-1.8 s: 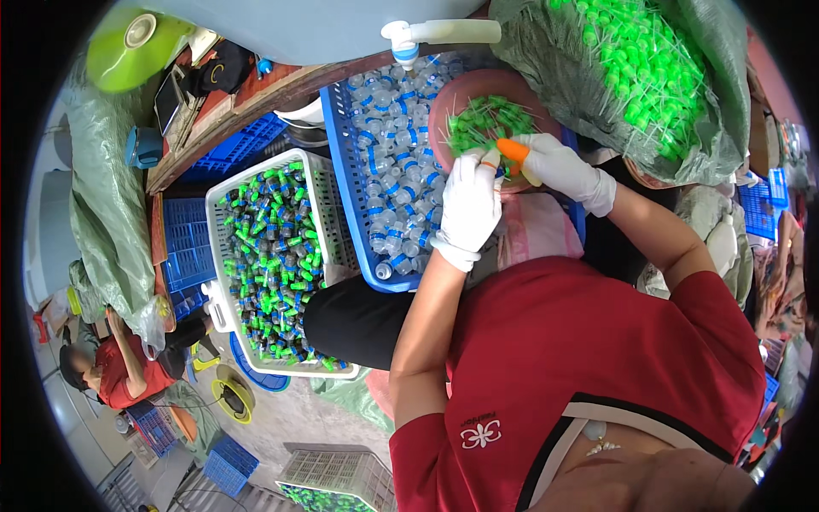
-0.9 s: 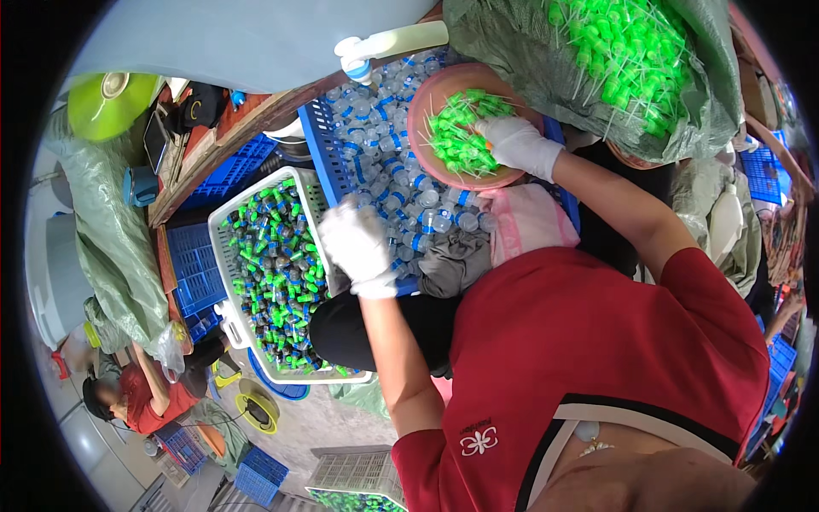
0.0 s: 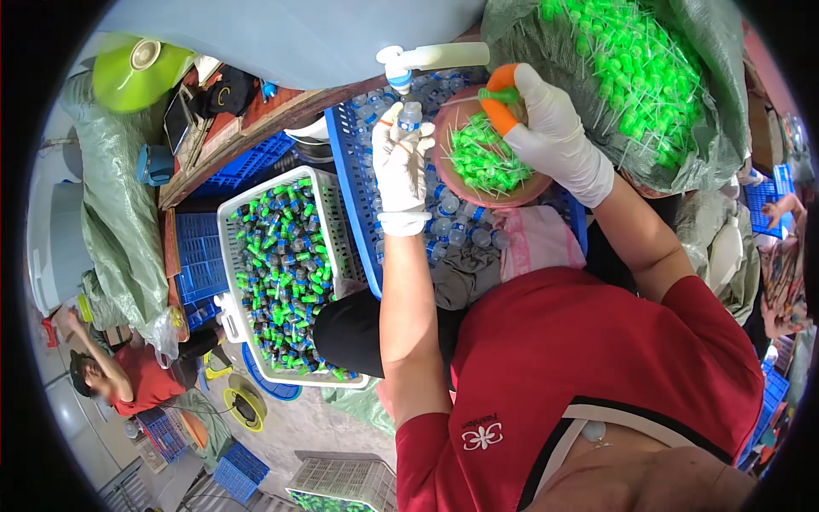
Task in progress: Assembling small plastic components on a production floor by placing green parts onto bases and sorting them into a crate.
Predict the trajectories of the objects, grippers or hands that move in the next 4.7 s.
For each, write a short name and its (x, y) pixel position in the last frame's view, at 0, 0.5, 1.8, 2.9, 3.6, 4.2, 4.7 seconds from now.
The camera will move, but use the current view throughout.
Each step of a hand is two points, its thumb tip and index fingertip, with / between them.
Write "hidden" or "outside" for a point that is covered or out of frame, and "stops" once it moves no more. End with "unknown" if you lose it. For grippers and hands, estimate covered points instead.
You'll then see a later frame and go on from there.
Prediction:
small clear bottle with blue band: (409, 119) (414, 106) (462, 163) (416, 253) hidden hidden hidden
green applicator cap: (503, 95) (496, 87) (480, 147) (433, 242) hidden hidden hidden
left hand: (409, 135)/(397, 105) (421, 118)/(404, 91) (472, 171)/(466, 145) (425, 263)/(412, 245) (449, 210)/(444, 192) (437, 216)/(428, 201) (431, 219)/(419, 201)
right hand: (490, 106)/(490, 83) (493, 96)/(476, 67) (487, 152)/(482, 138) (490, 221)/(478, 204) (492, 151)/(485, 134) (622, 163)/(619, 148) (615, 184)/(616, 173)

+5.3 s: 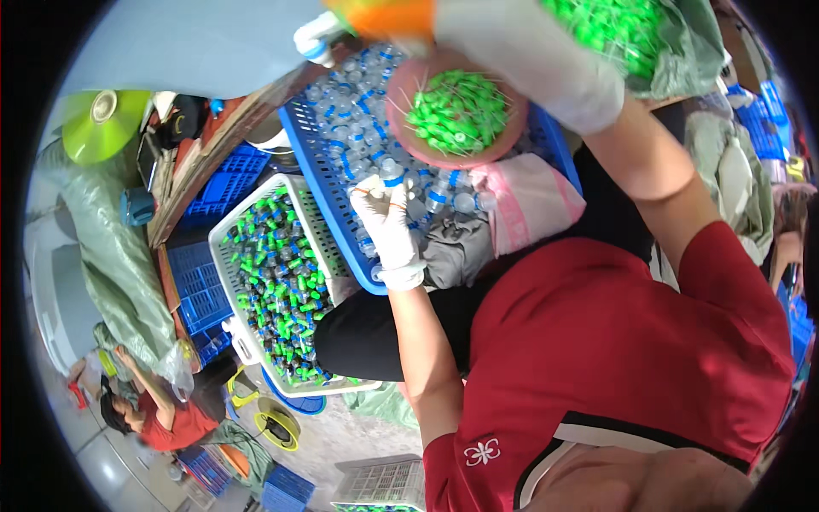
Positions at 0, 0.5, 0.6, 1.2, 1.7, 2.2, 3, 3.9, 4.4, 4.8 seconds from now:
white tap lever: (328, 22) (328, 22) (350, 14) (358, 26) (365, 29) (366, 15) stops
small clear bottle with blue band: (392, 178) (351, 94) (353, 87) (349, 82) (352, 82) (360, 95) (459, 142) hidden hidden hidden
green applicator cap: (343, 15) (416, 34) (407, 20) (413, 24) (418, 27) (428, 28) (474, 134) hidden hidden hidden
green applicator cap: hidden hidden hidden hidden hidden hidden hidden hidden (463, 98) (425, 26)
left hand: (402, 186)/(376, 174) (365, 104)/(338, 82) (367, 96)/(340, 75) (366, 83)/(338, 68) (370, 85)/(341, 69) (380, 101)/(355, 80) (466, 152)/(451, 124) (340, 228)/(315, 212) (375, 173)/(369, 167) (358, 90)/(338, 72)
right hand: (391, 48)/(368, 27) (417, 48)/(397, 25) (411, 37)/(379, 7) (419, 32)/(391, 18) (418, 36)/(394, 21) (423, 49)/(402, 15) (466, 127)/(459, 125) (453, 133)/(442, 117) (463, 109)/(451, 93) (421, 42)/(402, 17)

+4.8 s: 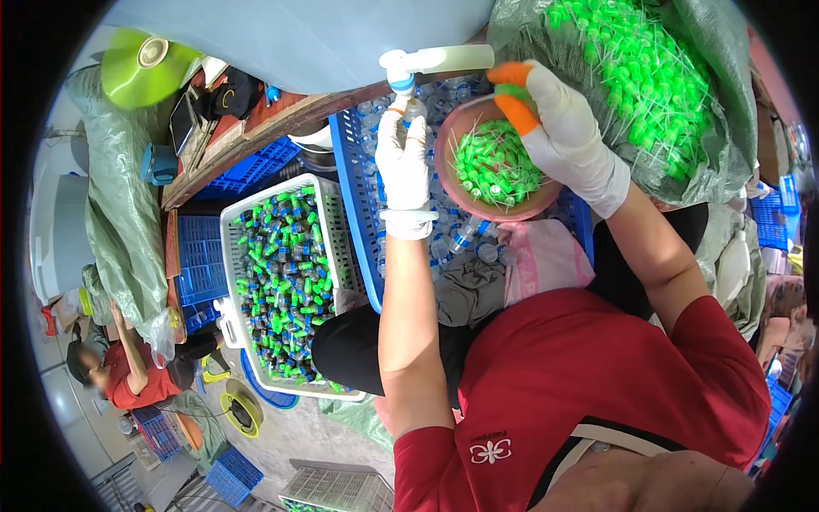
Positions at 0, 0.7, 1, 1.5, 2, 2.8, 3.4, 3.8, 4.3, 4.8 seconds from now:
small clear bottle with blue band: (413, 114) (414, 114) (414, 115) (470, 166) (496, 187) (488, 218) (492, 220) (490, 225) (487, 239) (359, 219)
green applicator cap: (511, 92) (497, 86) (498, 85) (483, 149) (510, 179) (510, 212) (510, 207) (509, 219) (505, 234) (375, 207)
left hand: (420, 123)/(405, 99) (427, 127)/(406, 103) (427, 127)/(406, 103) (479, 175)/(472, 152) (503, 198)/(495, 170) (494, 228)/(496, 206) (502, 229)/(495, 207) (499, 235)/(496, 209) (497, 249)/(493, 223) (388, 231)/(375, 212)
right hand: (502, 105)/(494, 77) (492, 94)/(478, 73) (493, 94)/(479, 73) (489, 153)/(487, 137) (498, 167)/(500, 168) (522, 230)/(508, 201) (507, 215)/(510, 194) (519, 232)/(512, 212) (510, 243)/(507, 222) (489, 179)/(485, 164)

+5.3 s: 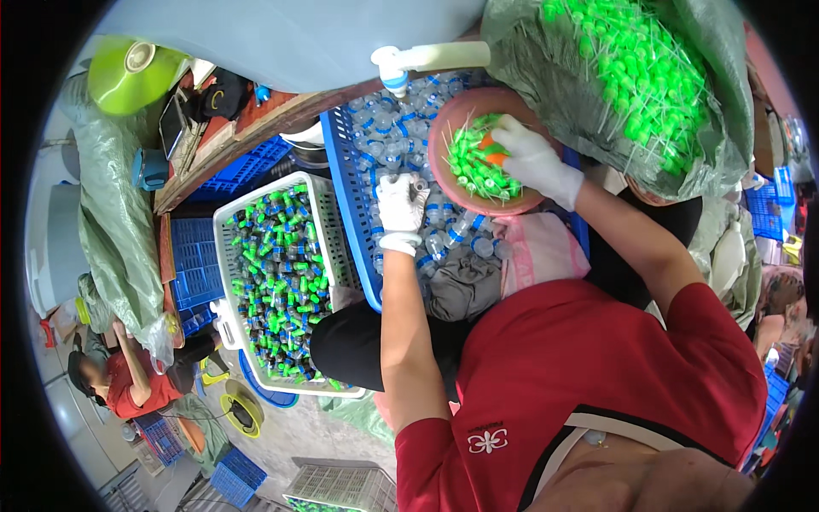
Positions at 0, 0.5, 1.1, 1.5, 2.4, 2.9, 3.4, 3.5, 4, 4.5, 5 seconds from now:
small clear bottle with blue band: (416, 187) (409, 112) (408, 110) (409, 113) (488, 180) (487, 227) hidden hidden hidden hidden hidden
green applicator cap: (493, 148) (501, 77) (496, 85) (499, 82) (506, 163) (506, 216) hidden hidden hidden hidden hidden
small clear bottle with blue band: hidden hidden hidden hidden hidden hidden hidden hidden (409, 131) (417, 140) (408, 112)
left hand: (420, 188)/(415, 176) (422, 116)/(404, 97) (423, 120)/(399, 96) (423, 123)/(400, 101) (493, 187)/(487, 158) (493, 232)/(486, 206) (417, 203)/(406, 183) (423, 200)/(414, 180) (414, 143)/(400, 122) (425, 152)/(404, 127) (422, 121)/(395, 96)
right hand: (496, 151)/(488, 138) (485, 94)/(481, 52) (488, 96)/(476, 69) (488, 97)/(478, 66) (503, 169)/(500, 161) (501, 227)/(499, 213) (489, 142)/(487, 134) (491, 145)/(485, 135) (506, 163)/(495, 153) (475, 152)/(464, 145) (487, 118)/(482, 96)

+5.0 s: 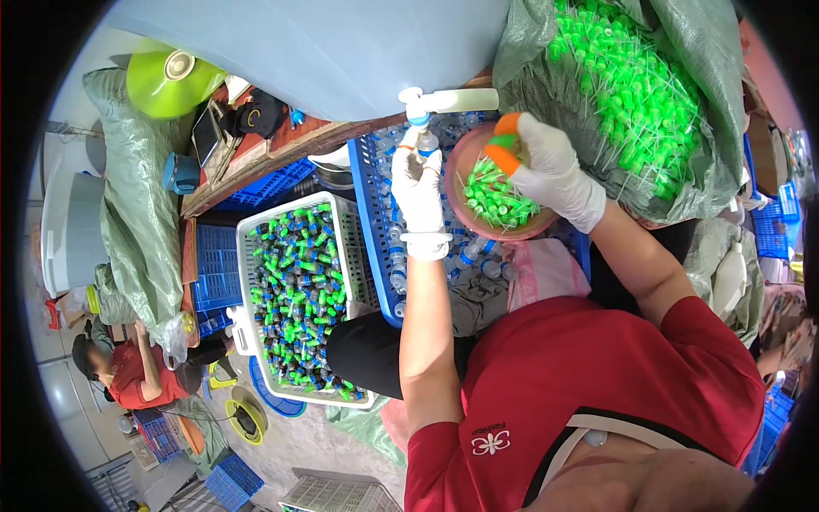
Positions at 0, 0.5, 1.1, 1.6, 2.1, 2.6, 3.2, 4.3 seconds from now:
small clear bottle with blue band: (426, 145) (428, 144) (427, 146) (463, 187) (479, 199) (491, 216) (480, 217) hidden
green applicator cap: (505, 141) (497, 125) (497, 126) (492, 166) (497, 182) (504, 205) (497, 211) hidden
left hand: (438, 153)/(415, 129) (438, 153)/(419, 131) (439, 157)/(421, 135) (472, 200)/(461, 172) (495, 210)/(487, 185) (496, 221)/(486, 203) (490, 228)/(484, 206) (431, 199)/(423, 186)
right hand: (495, 153)/(491, 134) (501, 132)/(484, 107) (499, 135)/(487, 110) (494, 173)/(493, 159) (496, 188)/(490, 178) (506, 196)/(498, 193) (504, 215)/(495, 200) (500, 200)/(487, 186)

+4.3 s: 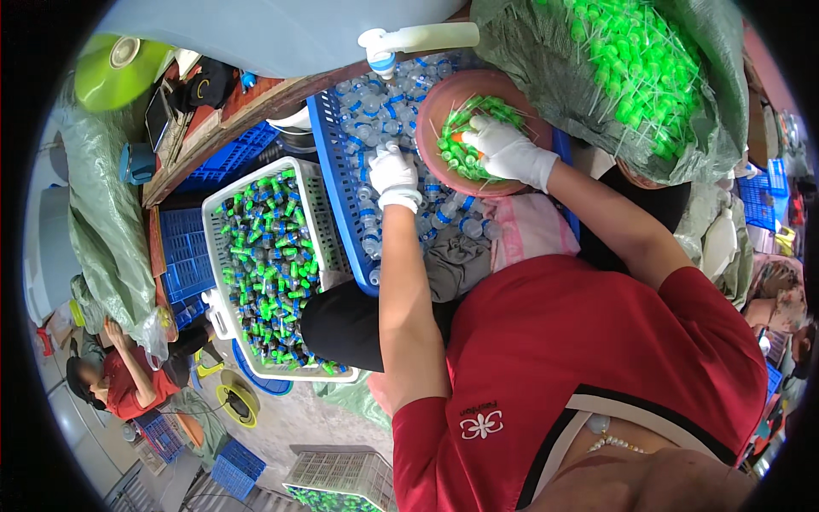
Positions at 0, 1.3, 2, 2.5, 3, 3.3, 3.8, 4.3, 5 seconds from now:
small clear bottle with blue band: hidden (395, 94) (430, 122) (440, 136) (474, 141) (467, 151) (389, 197) hidden hidden
green applicator cap: hidden (482, 67) (475, 101) (482, 106) (489, 124) (487, 136) (408, 185) hidden hidden
left hand: (404, 154)/(395, 140) (410, 107)/(386, 80) (436, 137)/(421, 108) (453, 147)/(439, 120) (487, 149)/(470, 124) (476, 163)/(466, 137) (404, 213)/(389, 196) (421, 177)/(417, 165) (408, 126)/(387, 101)
right hand: (480, 152)/(465, 138) (467, 77)/(461, 53) (468, 112)/(466, 86) (483, 110)/(485, 96) (480, 126)/(481, 119) (496, 142)/(479, 130) (471, 177)/(465, 173) (463, 134)/(462, 133) (465, 128)/(457, 115)

